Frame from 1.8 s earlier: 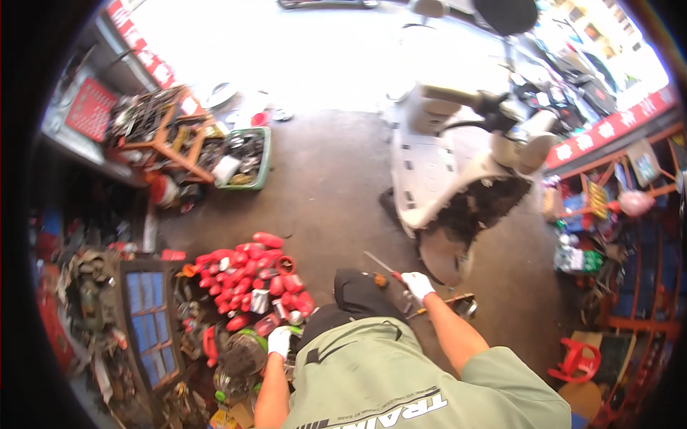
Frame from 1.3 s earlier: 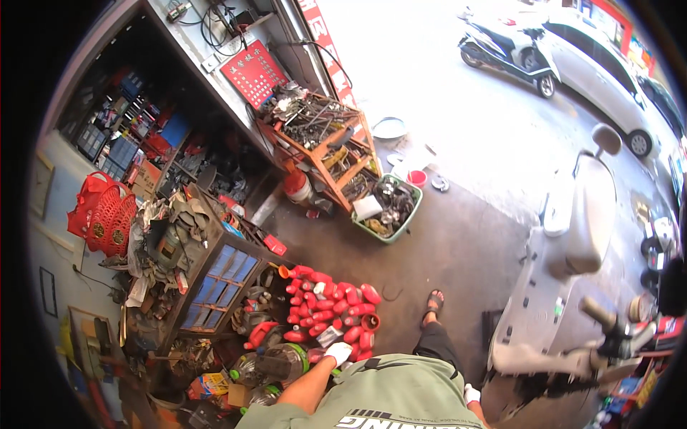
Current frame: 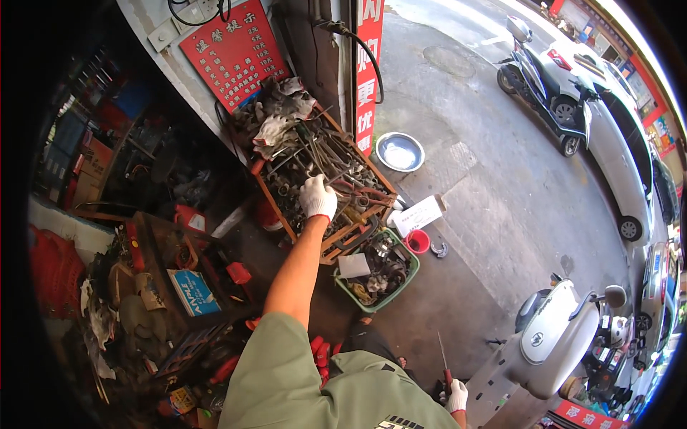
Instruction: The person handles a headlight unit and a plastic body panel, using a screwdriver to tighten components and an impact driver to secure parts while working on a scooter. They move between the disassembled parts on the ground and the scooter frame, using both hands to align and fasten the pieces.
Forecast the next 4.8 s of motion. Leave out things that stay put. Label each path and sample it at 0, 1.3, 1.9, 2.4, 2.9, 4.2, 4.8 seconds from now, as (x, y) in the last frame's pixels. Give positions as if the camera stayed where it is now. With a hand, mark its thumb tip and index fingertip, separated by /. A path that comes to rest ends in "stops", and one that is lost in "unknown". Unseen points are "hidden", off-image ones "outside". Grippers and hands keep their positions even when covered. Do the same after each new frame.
long red-handled screwdriver: (445, 365) (430, 377) (431, 375) (434, 373) (432, 363) (386, 350) (371, 356)
dirty spare work glove: (272, 132) (272, 132) (272, 132) (272, 132) (272, 132) (275, 97) (301, 132)
left hand: (327, 187)/(322, 176) (338, 196)/(339, 188) (296, 199)/(296, 193) (317, 211)/(318, 206) (310, 252)/(310, 245) (272, 108)/(266, 110) (287, 142)/(288, 137)
right hand: (455, 379)/(449, 381) (440, 389)/(438, 390) (442, 386)/(439, 387) (446, 384)/(442, 385) (443, 369)/(437, 373) (377, 372)/(376, 370) (361, 377)/(361, 375)

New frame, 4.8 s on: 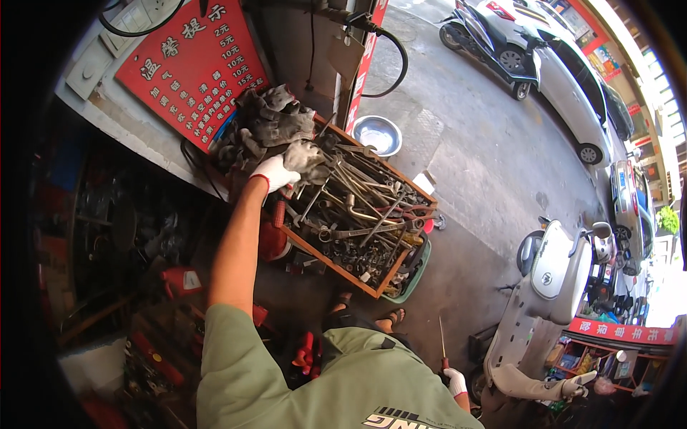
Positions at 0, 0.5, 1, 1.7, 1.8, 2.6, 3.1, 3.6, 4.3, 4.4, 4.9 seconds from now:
long red-handled screwdriver: (443, 350) (438, 349) (439, 345) (444, 336) (444, 335) (453, 325) (453, 331) (491, 347) (492, 407) (492, 407) (503, 427)
T-handle socket wrench: hidden hidden hidden (293, 147) (293, 147) (282, 158) (285, 165) (480, 303) (483, 413) (481, 416) outside
dirty spare work glove: (303, 158) (284, 129) (248, 125) (243, 130) (243, 130) (243, 130) (243, 130) hidden hidden hidden hidden
left hand: (295, 175)/(288, 168) (278, 154)/(264, 149) (248, 146)/(228, 134) (324, 184)/(317, 179) (325, 184)/(318, 180) (274, 161)/(268, 167) (209, 131)/(215, 135) (474, 299)/(469, 301) (495, 398)/(494, 396) (495, 407)/(492, 404) outside
right hand: (445, 370)/(442, 368) (440, 369)/(436, 367) (442, 365)/(439, 362) (444, 358)/(442, 356) (446, 357)/(442, 355) (446, 347)/(446, 342) (449, 340)/(444, 342) (477, 351)/(474, 347) (485, 405)/(483, 404) (481, 408)/(478, 406) outside/(482, 428)

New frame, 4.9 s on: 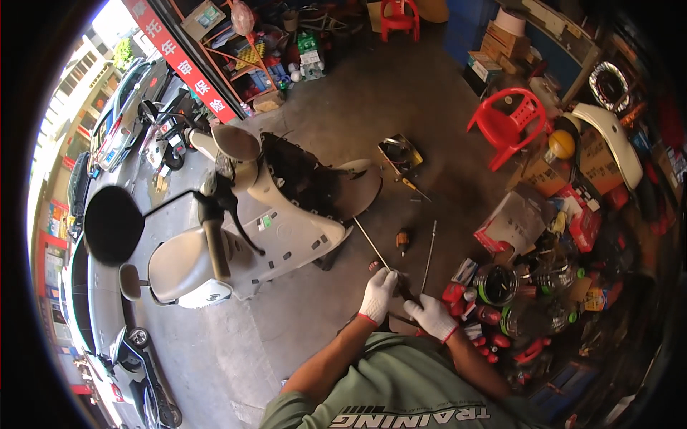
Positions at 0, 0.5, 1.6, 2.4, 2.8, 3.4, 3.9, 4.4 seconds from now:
long red-handled screwdriver: (384, 263) (379, 176) (379, 266) hidden hidden (375, 333) (394, 193) (363, 156)
T-handle socket wrench: (428, 263) (369, 218) hidden (444, 262) (444, 262) (471, 247) (431, 162) (378, 160)
left hand: (393, 272)/(402, 274) (385, 166)/(389, 170) (385, 267)/(388, 272) (396, 358)/(395, 365) (397, 352)/(395, 359) (387, 338)/(386, 342) (404, 195)/(405, 198) (377, 148)/(380, 150)
right hand: (407, 303)/(410, 304) (401, 223)/(399, 231) (435, 182)/(435, 186) (466, 246)/(470, 246) (468, 253)/(469, 249) (470, 234)/(470, 237) (444, 154)/(441, 159) (415, 122)/(405, 134)

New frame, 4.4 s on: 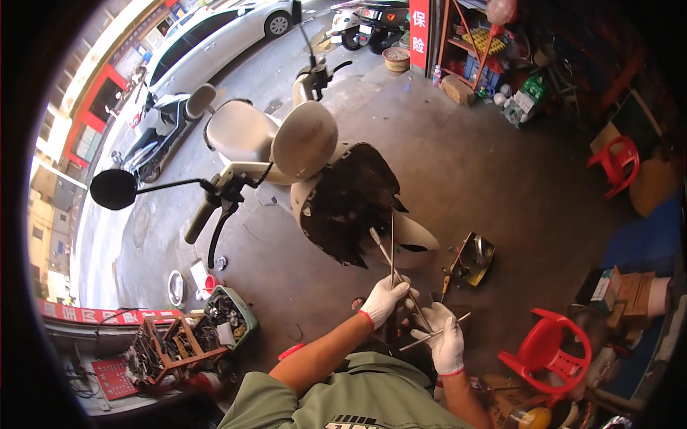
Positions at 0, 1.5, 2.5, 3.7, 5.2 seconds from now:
long red-handled screwdriver: (393, 270) (447, 191) (391, 220) stops
T-handle socket wrench: (404, 283) (391, 221) (396, 214) (397, 217) (398, 223)
left hand: (408, 281)/(410, 283) (446, 209)/(441, 212) (401, 209)/(407, 216) (404, 213)/(408, 223) (400, 215)/(404, 224)
right hand: (452, 314)/(435, 307) (416, 228)/(412, 236) (424, 270)/(415, 260) (433, 248)/(428, 231) (437, 248)/(436, 232)

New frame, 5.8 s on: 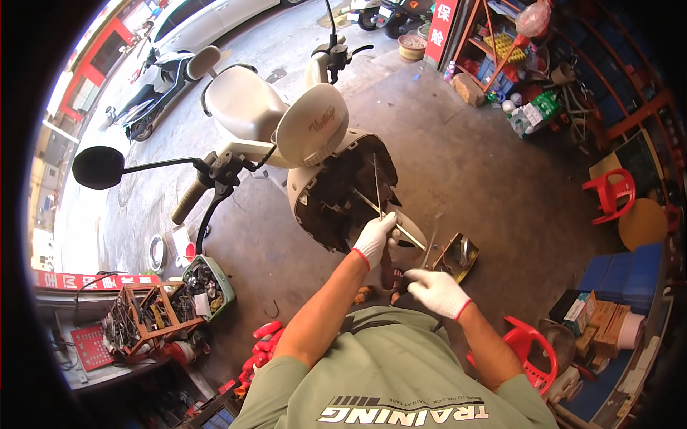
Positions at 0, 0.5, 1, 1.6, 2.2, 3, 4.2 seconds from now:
long red-handled screwdriver: (380, 214) (378, 213) (375, 213) (366, 216) (338, 190) (360, 236) (340, 297)
T-handle socket wrench: (393, 222) (393, 221) (392, 223) (389, 226) (384, 229) (411, 277) (414, 325)
black mounting bracket: hidden hidden hidden hidden (331, 189) (359, 254) (350, 311)
left hand: (394, 213)/(399, 222) (392, 211)/(396, 221) (388, 209)/(392, 219) (383, 212)/(389, 219) (337, 194)/(327, 177) (363, 248)/(359, 238) (351, 318)/(343, 317)
right hand: (419, 281)/(415, 266) (433, 262)/(436, 240) (426, 260)/(427, 238) (435, 253)/(407, 260) (408, 250)/(401, 240) (446, 293)/(435, 287) (445, 347)/(437, 340)

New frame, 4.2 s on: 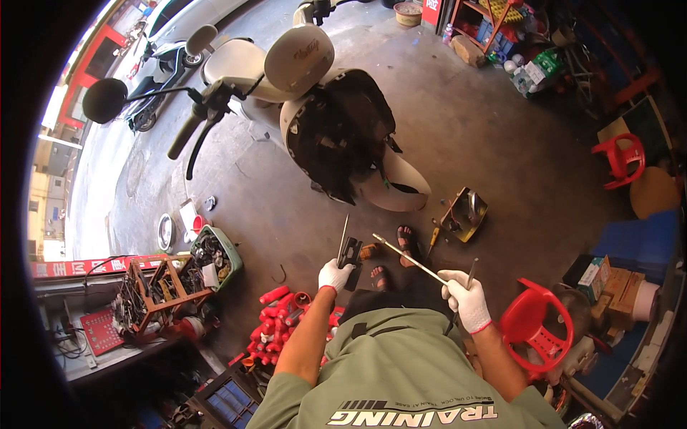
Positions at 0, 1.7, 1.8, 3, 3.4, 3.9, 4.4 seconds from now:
long red-handled screwdriver: (342, 247) (446, 224) (447, 225) (424, 243) stops
T-handle socket wrench: (416, 263) (489, 260) (488, 259) (482, 239) stops
black mounting bracket: (352, 257) (456, 227) (458, 229) hidden hidden hidden hidden
left hand: (352, 264)/(345, 265) (457, 233)/(452, 235) (457, 232)/(452, 233) (425, 252)/(422, 248) (395, 277)/(389, 276) (395, 308)/(390, 306) (388, 289)/(384, 286)
right hand: (451, 283)/(441, 276) (496, 280)/(493, 277) (496, 280)/(493, 276) (477, 275)/(477, 273) (484, 310)/(481, 308) (500, 262)/(495, 263) (501, 262)/(498, 264)

